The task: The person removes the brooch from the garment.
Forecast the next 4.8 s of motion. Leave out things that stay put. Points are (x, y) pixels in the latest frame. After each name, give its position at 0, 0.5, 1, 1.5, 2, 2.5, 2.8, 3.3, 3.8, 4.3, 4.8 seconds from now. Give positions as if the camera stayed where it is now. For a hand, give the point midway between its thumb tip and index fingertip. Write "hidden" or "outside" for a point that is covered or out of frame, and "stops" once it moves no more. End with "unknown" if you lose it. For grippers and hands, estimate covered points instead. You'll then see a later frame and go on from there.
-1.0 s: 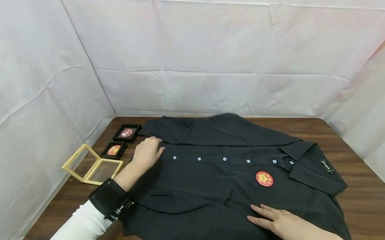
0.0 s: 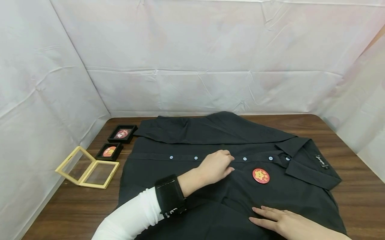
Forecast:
red round brooch with yellow star: (261, 175) (261, 175) (263, 176) (264, 177) (265, 177) (265, 175) (265, 173) (263, 171) (262, 169) (260, 166) (258, 163)
left hand: (234, 165) (254, 178) (262, 182) (263, 183) (263, 180) (263, 179) (263, 178) (264, 174) (262, 170) (260, 166) (257, 163)
right hand: (259, 236) (260, 237) (260, 237) (260, 237) (260, 238) (261, 235) (264, 231) (269, 215) (275, 191) (274, 174) (268, 162)

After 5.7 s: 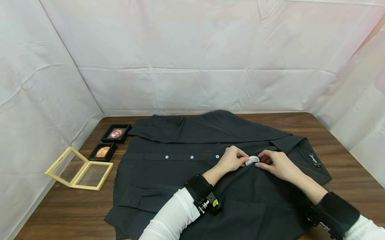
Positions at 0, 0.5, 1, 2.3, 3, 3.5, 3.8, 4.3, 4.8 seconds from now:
right hand: (257, 163) (255, 163) (255, 162) (256, 162) (257, 163) (257, 164) (258, 166) (263, 170) (269, 179)

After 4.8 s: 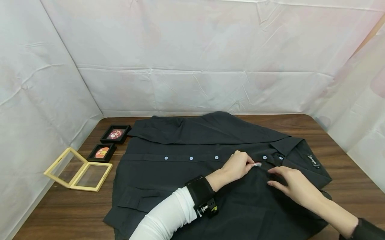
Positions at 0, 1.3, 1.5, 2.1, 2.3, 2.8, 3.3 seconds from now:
red round brooch with yellow star: (255, 165) (259, 169) (260, 170) (262, 170) (263, 170) (263, 168) (264, 166)
left hand: (255, 165) (256, 173) (257, 174) (261, 174) (263, 173) (260, 171) (262, 169)
right hand: (269, 179) (259, 216) (258, 217) (258, 220) (258, 221) stops

